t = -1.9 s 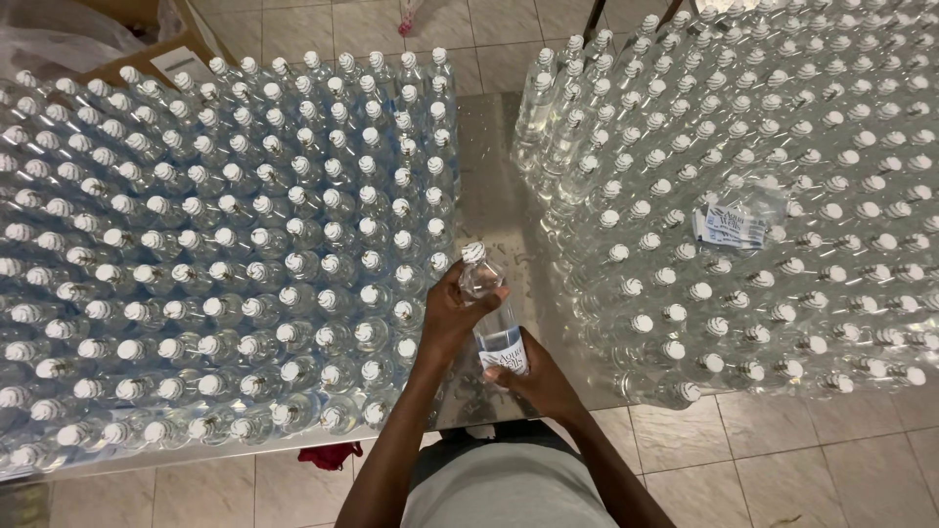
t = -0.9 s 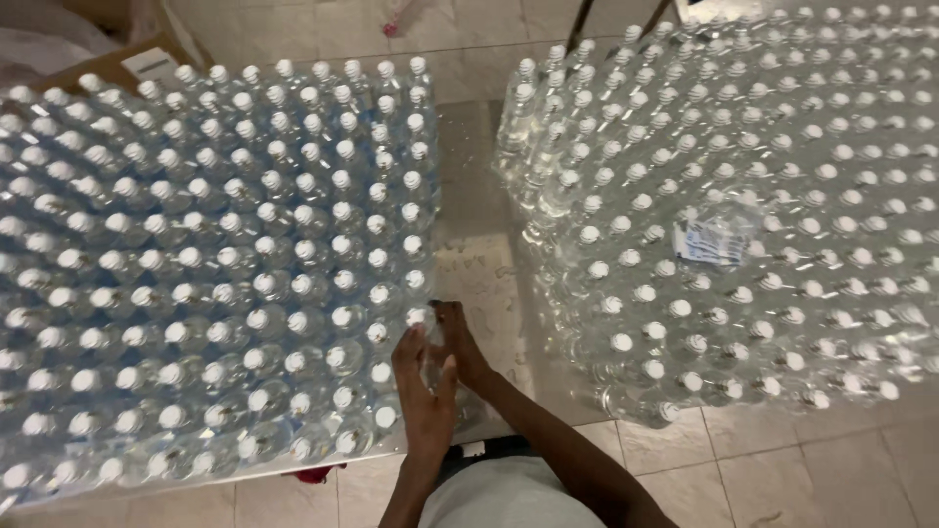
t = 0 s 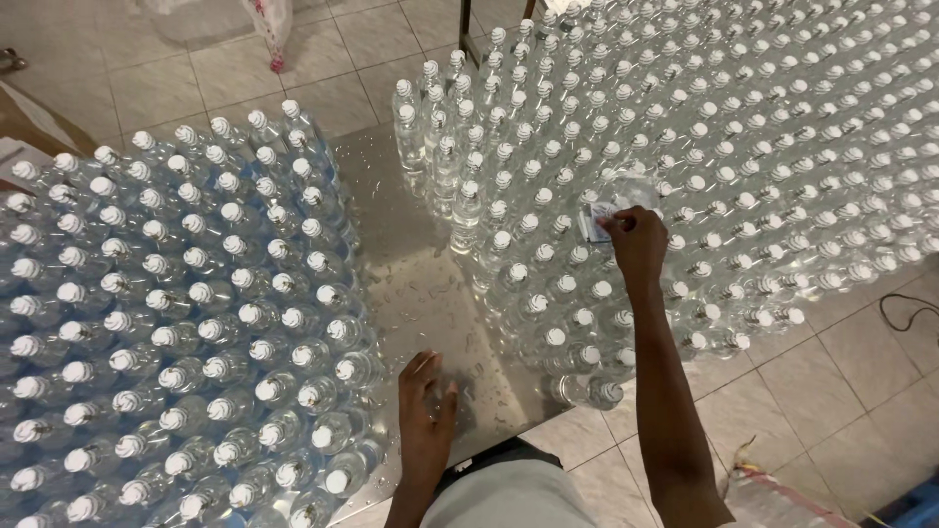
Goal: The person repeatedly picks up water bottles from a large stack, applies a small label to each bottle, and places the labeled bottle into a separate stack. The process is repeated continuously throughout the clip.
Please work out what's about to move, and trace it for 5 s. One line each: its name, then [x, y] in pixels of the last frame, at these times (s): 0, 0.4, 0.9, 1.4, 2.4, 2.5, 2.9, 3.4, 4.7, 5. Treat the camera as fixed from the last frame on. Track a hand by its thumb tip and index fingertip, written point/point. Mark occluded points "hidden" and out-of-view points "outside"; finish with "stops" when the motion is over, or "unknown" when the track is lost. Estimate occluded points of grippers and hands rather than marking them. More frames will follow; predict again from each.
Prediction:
clear water bottle with white cap: [411, 144] [411, 144] [411, 144] [404, 146] [463, 382] [463, 381] [449, 386] [446, 388] [404, 386] [431, 388]
blue and white sleeve label: [600, 221] [603, 224] [425, 355] [421, 409] [400, 369] [401, 371] [393, 372] [418, 378] [419, 443] hidden
left hand: [450, 388]/[439, 357] [442, 396]/[434, 367] [423, 365]/[417, 337] [414, 401]/[407, 396] [384, 354]/[389, 371] [382, 355]/[388, 373] [375, 363]/[392, 372] [426, 386]/[390, 346] [384, 361]/[349, 311] [448, 418]/[400, 351]
right hand: [597, 217]/[615, 218] [621, 213]/[620, 221] [434, 384]/[428, 372] [395, 116]/[408, 107] [442, 426]/[460, 356] [432, 409]/[450, 362] [446, 420]/[453, 367] [437, 423]/[450, 363] [414, 457]/[406, 435] [423, 448]/[434, 381]

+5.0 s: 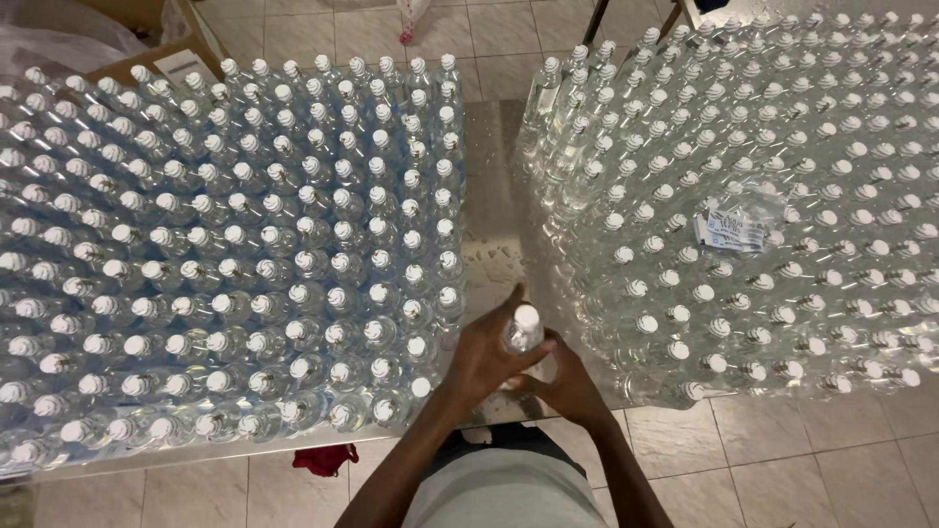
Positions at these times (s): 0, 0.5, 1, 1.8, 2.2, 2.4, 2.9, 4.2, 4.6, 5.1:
clear water bottle with white cap: [522, 334] [461, 346] [452, 337] stops
clear water bottle with white cap: [543, 95] [543, 95] [543, 95] [543, 95] [543, 95] [546, 82] [516, 144] [549, 350] [548, 355] [554, 335]
blue and white sleeve label: hidden hidden [739, 224] [621, 261] [506, 298] [517, 330] [520, 327] [507, 335] [515, 312] [541, 319]
left hand: [554, 351]/[520, 283] [474, 353]/[455, 318] [484, 374]/[479, 352] [557, 305]/[558, 285] [500, 292]/[493, 275] [507, 325]/[500, 319] [509, 322]/[496, 323] [505, 321]/[504, 333] [505, 315]/[503, 327] [540, 327]/[535, 322]
right hand: [508, 382]/[526, 330] [450, 360]/[459, 322] [708, 242]/[713, 234] [635, 271]/[626, 274] [530, 218]/[524, 221] [539, 63]/[552, 52] [520, 134]/[529, 123] [534, 373]/[550, 339] [562, 392]/[574, 346] [568, 382]/[568, 341]

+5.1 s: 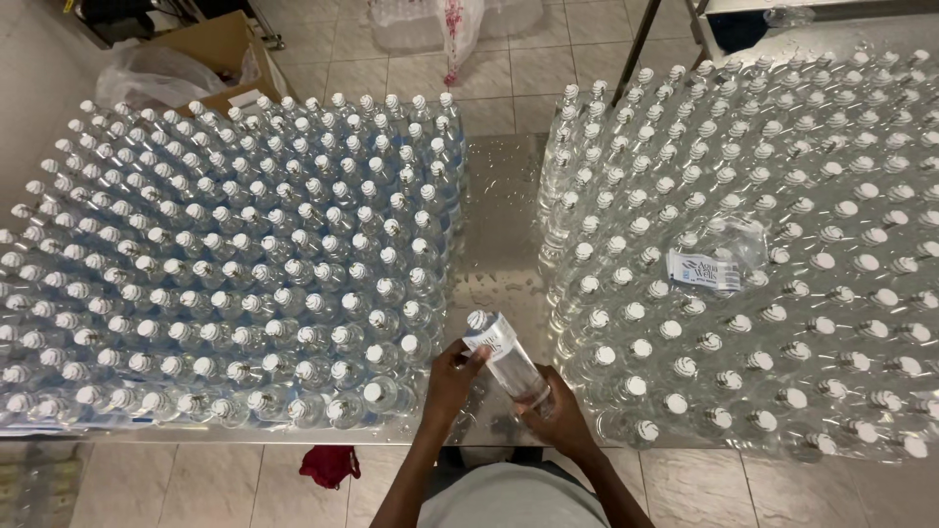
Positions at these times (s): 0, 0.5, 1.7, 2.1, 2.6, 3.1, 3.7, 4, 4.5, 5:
clear water bottle with white cap: [509, 359] [485, 364] [466, 358] [473, 393] [414, 392] [415, 381] stops
clear water bottle with white cap: [628, 425] [628, 425] [628, 425] [628, 425] [628, 425] [628, 425] [616, 443] [538, 428] [518, 402] [503, 378]
blue and white sleeve label: [491, 340] [493, 380] [474, 398] hidden hidden hidden hidden hidden hidden hidden
blue and white sleeve label: hidden hidden hidden hidden [379, 443] [451, 434] [496, 394] [498, 374] [493, 363] [510, 392]
left hand: [486, 347]/[489, 344] [481, 347]/[477, 316] [464, 353]/[451, 313] [482, 408]/[475, 358] [382, 397]/[399, 399] [453, 431]/[463, 400] [495, 385]/[496, 375] [494, 361]/[495, 359] [492, 362]/[487, 347] [511, 411]/[503, 372]
right hand: [515, 407]/[526, 367] [499, 407]/[513, 345] [461, 425]/[466, 383] [480, 416]/[489, 372] [415, 401]/[430, 373] [549, 423]/[562, 414] [588, 438]/[642, 439] [532, 449]/[558, 409] [516, 429]/[541, 375] [503, 422]/[544, 354]

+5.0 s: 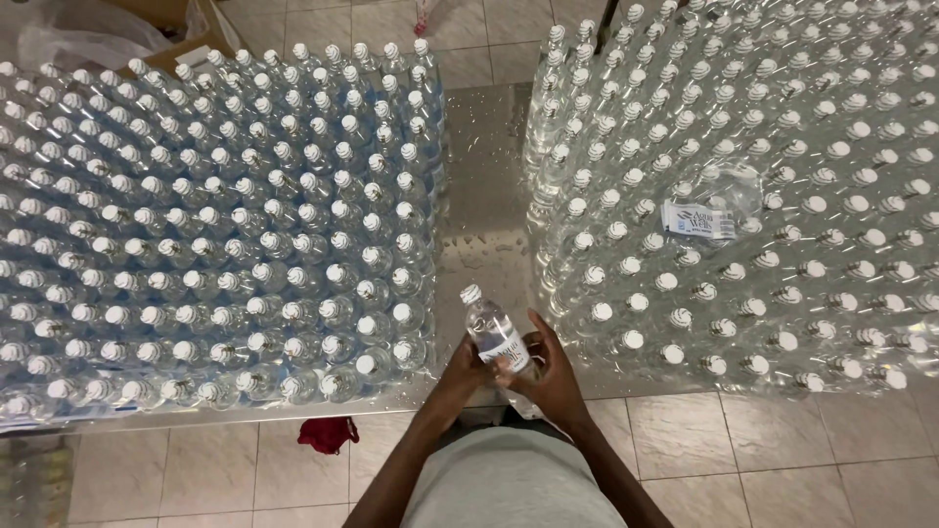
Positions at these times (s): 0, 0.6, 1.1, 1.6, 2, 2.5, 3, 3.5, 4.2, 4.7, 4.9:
clear water bottle with white cap: [499, 342] [506, 320] [519, 354] [429, 403] [404, 396] [407, 363] [397, 381] stops
clear water bottle with white cap: [553, 47] [553, 47] [553, 47] [553, 47] [553, 47] [553, 47] [553, 47] [553, 47] [538, 68] [485, 191] [502, 265]
blue and white sleeve label: [505, 353] [523, 363] hidden hidden hidden hidden hidden hidden hidden hidden hidden
blue and white sleeve label: hidden hidden hidden hidden hidden [689, 214] [691, 217] [509, 283] [492, 362] [487, 326] [475, 313]
left hand: [507, 372]/[497, 334] [486, 303]/[472, 277] [547, 374]/[518, 319] [437, 417]/[419, 382] [415, 410]/[395, 381] [431, 382]/[394, 349] [546, 303]/[547, 275] [507, 290]/[509, 281] [486, 362]/[482, 360] [488, 315]/[486, 312] [470, 310]/[469, 315]
right hand: [500, 384]/[537, 314] [525, 362]/[509, 322] [521, 395]/[523, 341] [433, 420]/[420, 377] [456, 379]/[458, 358] [688, 221]/[706, 218] [679, 236]/[681, 232] [515, 298]/[506, 286] [528, 45]/[544, 43] [478, 174]/[479, 162] [498, 264]/[500, 247]

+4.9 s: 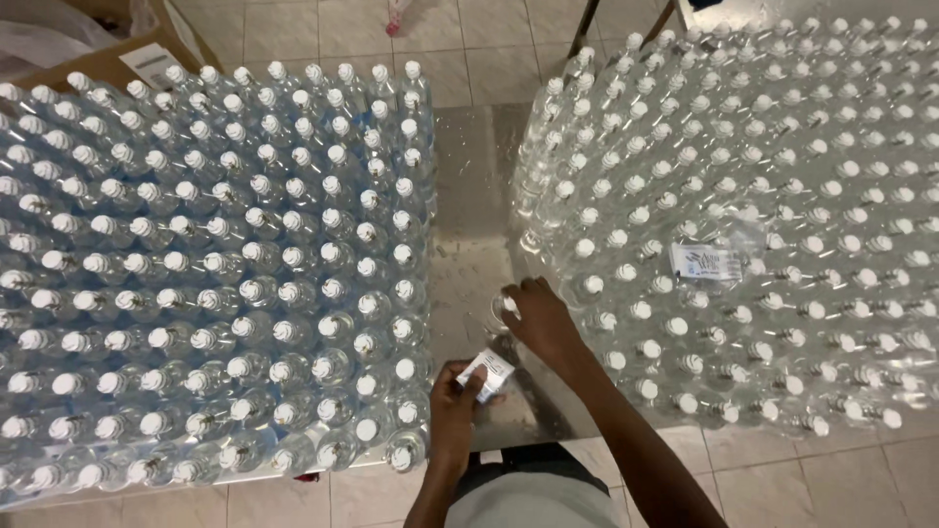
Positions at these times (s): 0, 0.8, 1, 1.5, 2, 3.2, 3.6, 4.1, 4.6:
clear water bottle with white cap: [506, 309] [511, 389] [514, 398] [518, 395] [523, 393] [501, 369] [496, 367] [497, 316] [461, 128]
blue and white sleeve label: [487, 373] [465, 378] [465, 367] [474, 378] [504, 374] [510, 409] [507, 406] [505, 348] [460, 150]
left hand: [482, 371]/[480, 375] [455, 360]/[456, 378] [456, 353]/[458, 381] [471, 354]/[469, 387] [510, 382]/[464, 334] [511, 336]/[498, 308] [502, 343]/[490, 311] [530, 334]/[474, 265] [514, 403]/[489, 366]
right hand: [504, 312]/[504, 292] [499, 412]/[514, 369] [509, 424]/[525, 377] [528, 427]/[539, 379] [516, 432]/[542, 359] [525, 410]/[493, 371] [521, 410]/[492, 370] [508, 345]/[490, 278] [451, 131]/[467, 94]

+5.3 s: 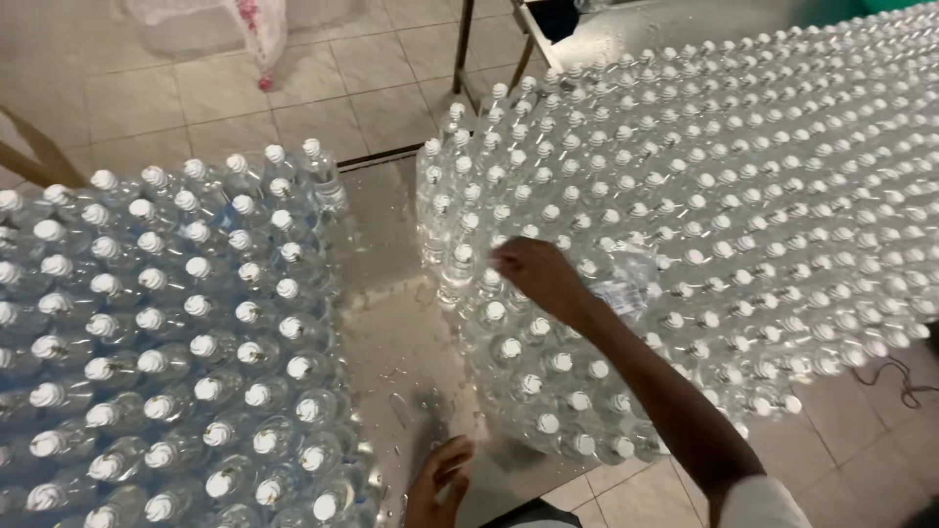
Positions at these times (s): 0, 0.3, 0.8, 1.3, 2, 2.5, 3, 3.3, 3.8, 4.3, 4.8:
clear water bottle with white cap: [433, 191] [433, 191] [433, 191] [433, 191] [428, 223] [414, 361] [448, 454] [458, 463] [468, 493] [481, 486] [481, 489]
blue and white sleeve label: hidden [600, 298] [606, 295] [463, 471] [420, 498] [423, 513] [417, 497] [409, 516] [398, 484] [406, 484] [440, 482]
left hand: [467, 471]/[465, 443] [485, 474]/[486, 449] [481, 486]/[482, 461] [459, 458]/[444, 414] [413, 498]/[400, 466] [416, 498]/[418, 497] [399, 485]/[398, 475] [383, 484]/[390, 507] [392, 463]/[402, 472] [403, 470]/[414, 455] [453, 486]/[429, 450]
right hand: [498, 261]/[490, 257] [605, 306]/[617, 295] [618, 288]/[620, 290] [455, 464]/[455, 458] [415, 212]/[432, 194] [415, 353]/[413, 336] [429, 486]/[441, 423] [441, 488]/[454, 443] [491, 513]/[490, 456] [492, 513]/[500, 452] [495, 513]/[500, 446]

